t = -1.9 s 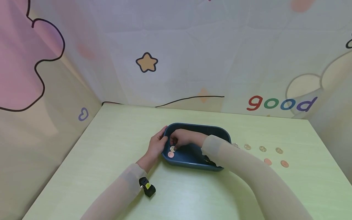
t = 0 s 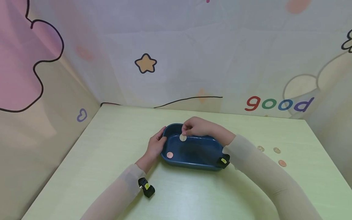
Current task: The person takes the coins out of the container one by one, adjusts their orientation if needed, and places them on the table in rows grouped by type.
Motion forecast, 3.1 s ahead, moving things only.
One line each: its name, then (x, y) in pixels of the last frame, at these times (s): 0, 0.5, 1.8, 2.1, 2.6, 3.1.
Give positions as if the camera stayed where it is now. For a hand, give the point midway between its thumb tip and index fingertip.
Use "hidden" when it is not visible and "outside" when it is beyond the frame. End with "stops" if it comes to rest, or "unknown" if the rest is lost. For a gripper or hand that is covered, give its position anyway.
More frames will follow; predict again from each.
silver coin: (183, 137) (197, 137) (234, 147) (242, 148) (258, 148) (271, 146)
right hand: (185, 133) (199, 134) (233, 143) (241, 144) (256, 145) (269, 142)

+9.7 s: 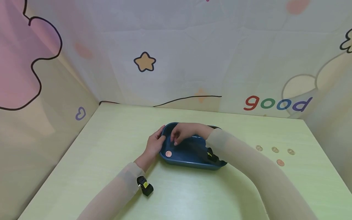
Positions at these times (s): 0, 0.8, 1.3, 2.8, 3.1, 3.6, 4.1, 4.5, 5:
copper coin: (168, 153) (168, 153) (169, 155) hidden (173, 152) (173, 143) (178, 137) (186, 136) (201, 139)
right hand: (176, 141) (170, 149) (170, 149) unknown

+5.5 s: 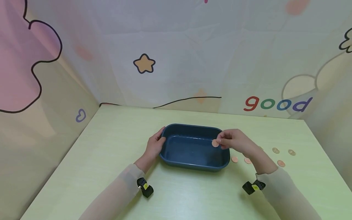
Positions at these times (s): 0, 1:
copper coin: (215, 143) (255, 149)
right hand: (216, 139) (251, 145)

